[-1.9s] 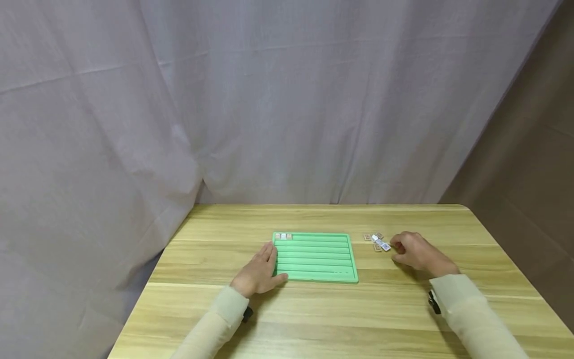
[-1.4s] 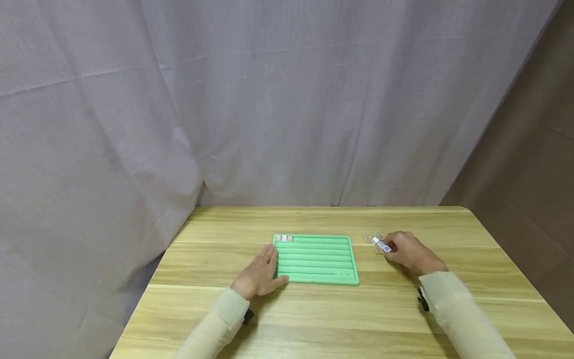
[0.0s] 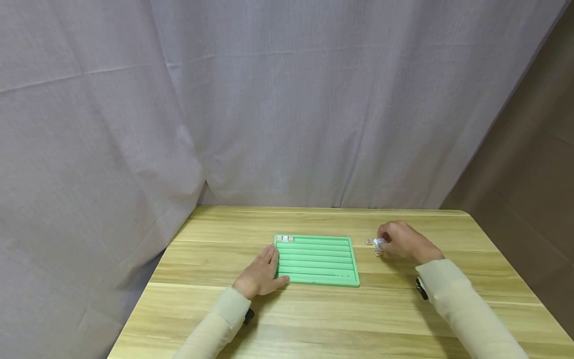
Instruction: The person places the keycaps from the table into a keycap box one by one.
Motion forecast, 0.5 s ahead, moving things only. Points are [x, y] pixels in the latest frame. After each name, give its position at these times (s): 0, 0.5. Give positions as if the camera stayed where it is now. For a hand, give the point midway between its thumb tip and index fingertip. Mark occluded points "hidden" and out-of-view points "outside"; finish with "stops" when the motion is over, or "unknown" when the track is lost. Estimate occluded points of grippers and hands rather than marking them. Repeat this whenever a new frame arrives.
right hand: [388, 243] [376, 240]

